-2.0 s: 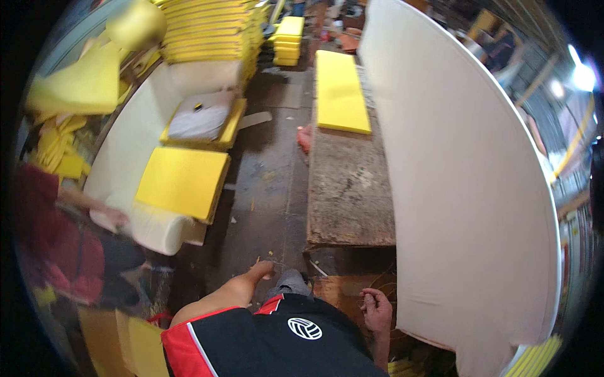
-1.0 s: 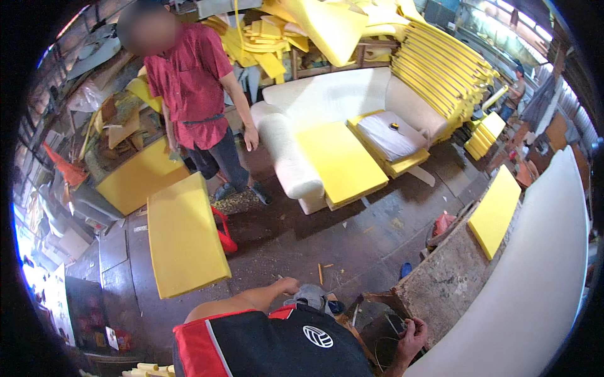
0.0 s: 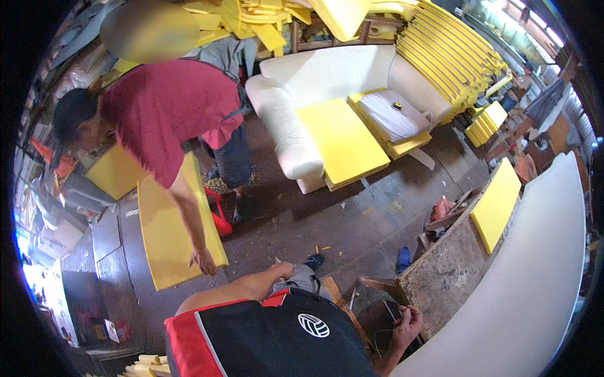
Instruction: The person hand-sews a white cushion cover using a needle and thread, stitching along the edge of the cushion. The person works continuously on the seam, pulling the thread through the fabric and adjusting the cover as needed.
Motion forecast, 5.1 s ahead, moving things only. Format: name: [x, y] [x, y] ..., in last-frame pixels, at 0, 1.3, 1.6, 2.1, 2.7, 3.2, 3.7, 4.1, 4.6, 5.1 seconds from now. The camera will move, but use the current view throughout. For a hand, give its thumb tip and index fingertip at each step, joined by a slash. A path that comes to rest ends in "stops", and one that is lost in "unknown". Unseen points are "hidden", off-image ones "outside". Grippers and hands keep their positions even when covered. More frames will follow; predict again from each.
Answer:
red plastic stool: [217, 212] [217, 212] [217, 212] [217, 212] [202, 199] [207, 207] [280, 225] [315, 284] [314, 301] [303, 302]
sewing needle with white thread: [402, 308] [400, 265] [383, 263] [346, 292] [291, 315] [279, 319] [284, 310] [301, 334] [279, 326] [293, 345]
left hand: [287, 275]/[286, 274] [279, 290]/[277, 289] [264, 306]/[262, 303] [226, 265]/[226, 261] [199, 223]/[203, 212] [192, 231]/[205, 217] [256, 239]/[270, 215] [315, 259]/[315, 249] [322, 290]/[318, 284] [304, 285]/[316, 282]
right hand: [408, 309]/[408, 306] [401, 264]/[399, 264] [385, 264]/[384, 263] [348, 293]/[346, 292] [290, 317]/[291, 317] [279, 320]/[279, 320] [285, 312]/[286, 310] [300, 333]/[301, 331] [277, 329]/[279, 329] [290, 347]/[292, 346]

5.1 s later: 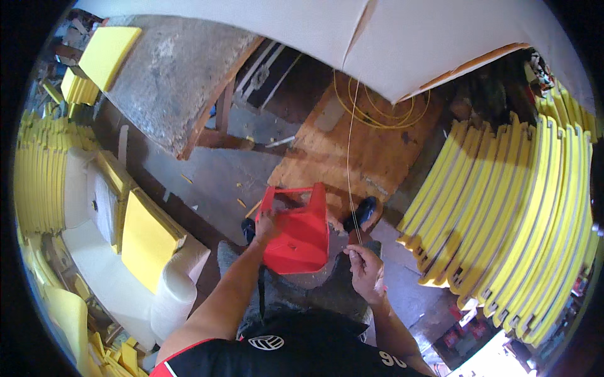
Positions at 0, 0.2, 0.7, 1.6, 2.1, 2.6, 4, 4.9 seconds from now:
red plastic stool: [294, 231] [297, 228] [289, 223] [297, 194] stops
sewing needle with white thread: [347, 249] [349, 227] [314, 197] [312, 165] [289, 198] [310, 217] outside outside
left hand: [283, 221]/[274, 206] [282, 231]/[280, 213] [282, 224]/[290, 215] [278, 204]/[283, 197] [284, 181]/[287, 165] [268, 162]/[271, 149] [376, 28]/outside [370, 17]/outside
right hand: [353, 252]/[350, 247] [357, 234]/[354, 228] [311, 209]/[311, 202] [307, 175]/[308, 168] [298, 210]/[297, 202] [323, 226]/[316, 219] [437, 17]/[436, 6] [415, 5]/outside

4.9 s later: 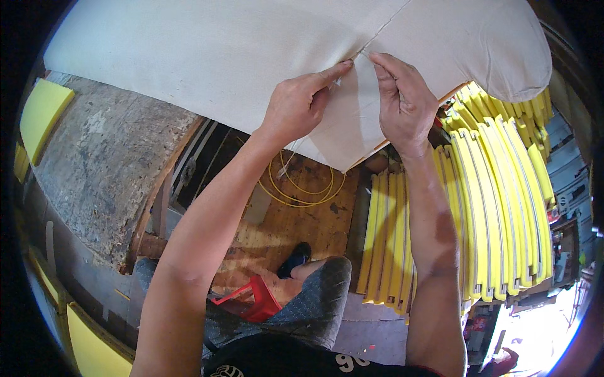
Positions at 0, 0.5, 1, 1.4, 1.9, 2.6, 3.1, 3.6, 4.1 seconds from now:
left hand: [322, 87]/[349, 63] [324, 90]/[347, 63] [321, 98]/[346, 64] [321, 92]/[346, 62] [321, 93]/[347, 62] [322, 93]/[346, 63] [326, 100]/[351, 66] [330, 104]/[348, 63] [340, 111]/[344, 64]
right hand: [377, 68]/[377, 56] [376, 65]/[374, 52] [379, 57]/[376, 46] [381, 64]/[377, 51] [377, 69]/[371, 57] [374, 54]/[372, 46] [373, 44]/[373, 44] [370, 35]/[368, 48] [373, 46]/[372, 44]

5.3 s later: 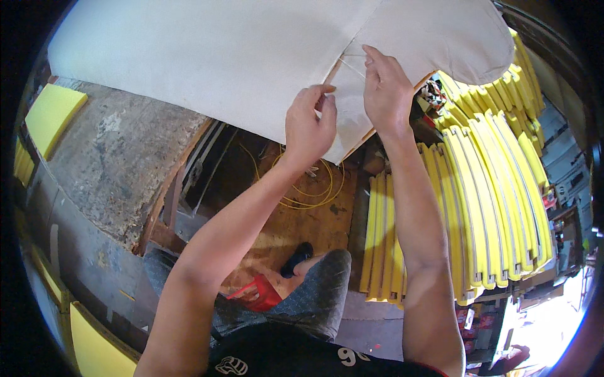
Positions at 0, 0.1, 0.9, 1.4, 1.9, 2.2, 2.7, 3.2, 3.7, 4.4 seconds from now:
sewing needle with white thread: [330, 81] [332, 78] [333, 69] [328, 61] [289, 127] [238, 229] [163, 334] [158, 325] [252, 258] [368, 159]
left hand: [332, 102]/[334, 89] [332, 91]/[333, 83] [335, 72]/[339, 78] [332, 71]/[321, 75] [296, 142]/[288, 141] [237, 235]/[232, 233] [173, 342]/[168, 344] [160, 325]/[157, 327] [246, 266]/[242, 262] [319, 113]/[311, 105]
right hand: [371, 64]/[367, 46] [368, 69]/[360, 49] [356, 67]/[347, 53] [375, 71]/[372, 54] [359, 94]/[351, 77] [408, 110]/[396, 84] [329, 95]/[330, 85] [321, 118]/[317, 110] [275, 269]/[276, 242] [380, 169]/[378, 162]

